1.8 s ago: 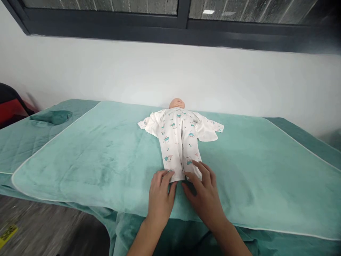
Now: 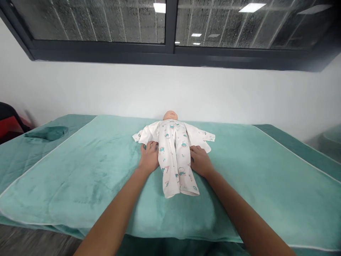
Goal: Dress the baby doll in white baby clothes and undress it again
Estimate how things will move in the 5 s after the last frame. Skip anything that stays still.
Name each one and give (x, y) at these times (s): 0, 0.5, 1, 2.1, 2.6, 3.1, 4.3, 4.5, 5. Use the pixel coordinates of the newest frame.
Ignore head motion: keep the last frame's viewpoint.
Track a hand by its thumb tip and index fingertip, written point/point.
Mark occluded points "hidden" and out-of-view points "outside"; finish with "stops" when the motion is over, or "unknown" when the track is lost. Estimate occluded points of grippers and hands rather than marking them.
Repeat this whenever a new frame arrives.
white printed baby shirt: (173, 129) (173, 128) (173, 128) (171, 132) (168, 135) (169, 133) stops
left hand: (160, 155)/(161, 151) (169, 154)/(168, 148) (162, 156)/(162, 155) (142, 142)/(140, 142) (144, 140)/(144, 141) (158, 135)/(159, 137) (161, 127)/(165, 129) (162, 129)/(167, 131) (178, 145)/(183, 148)
right hand: (192, 158)/(188, 157) (179, 155)/(177, 154) unknown

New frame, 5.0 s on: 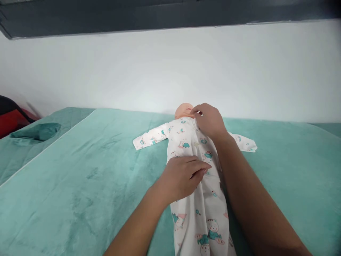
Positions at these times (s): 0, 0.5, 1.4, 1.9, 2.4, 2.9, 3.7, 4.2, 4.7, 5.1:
left hand: (204, 168)/(213, 171) (203, 172)/(211, 177) (185, 118)/(188, 121) (187, 119)/(189, 118) (188, 120)/(186, 117) (183, 122)/(188, 121) (191, 129)/(190, 132) stops
right hand: (198, 115)/(191, 116) (196, 123)/(197, 126) (192, 119)/(189, 121) (189, 122)/(187, 120) (191, 121)/(189, 117) (196, 125)/(196, 125) (197, 130)/(194, 129) (193, 133)/(193, 131) (192, 137)/(193, 129) (193, 136)/(193, 128)

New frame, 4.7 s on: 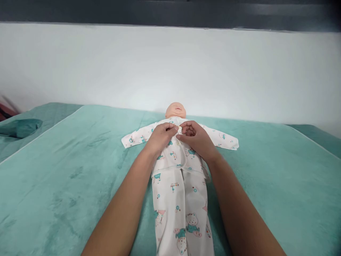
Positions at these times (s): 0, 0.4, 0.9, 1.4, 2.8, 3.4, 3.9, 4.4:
left hand: (180, 128)/(179, 134) (180, 129)/(179, 132) (180, 139)/(178, 143) (181, 139)/(177, 143) (186, 142)/(183, 143) (188, 145)/(184, 145) (183, 145)/(180, 139) (185, 143)/(181, 139)
right hand: (179, 136)/(180, 129) (180, 136)/(181, 128) (184, 140)/(185, 137) (184, 150)/(186, 151) (188, 141)/(187, 147) (182, 149)/(186, 146) stops

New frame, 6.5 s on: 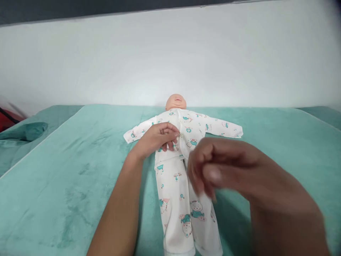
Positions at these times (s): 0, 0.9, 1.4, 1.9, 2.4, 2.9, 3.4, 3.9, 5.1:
white printed baby shirt: (181, 133) (181, 137) (181, 142) (181, 142) (181, 142) (181, 142) (181, 142) (181, 136) (179, 134)
white printed baby pants: (185, 203) (185, 203) (185, 200) (182, 196) (188, 201) (189, 198) (188, 203) stops
left hand: (180, 136)/(179, 136) (166, 174)/(171, 175) outside/(186, 240) (162, 249)/(163, 241) (168, 255)/(175, 248) (175, 250)/(174, 238) outside/(180, 250) (132, 142)/(125, 134) (136, 147)/(127, 136)
right hand: (202, 180)/(201, 184) (188, 171)/(190, 176) outside/(182, 246) (209, 247)/(209, 229) outside outside (216, 204)/(216, 203) (229, 126)/(235, 125) (218, 139)/(221, 129)

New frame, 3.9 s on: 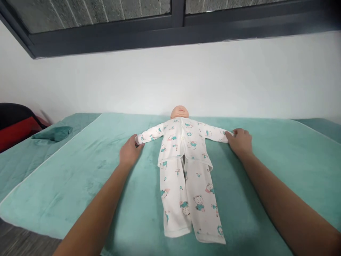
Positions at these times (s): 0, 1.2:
right hand: (227, 133)/(233, 133) (216, 144)/(219, 135)

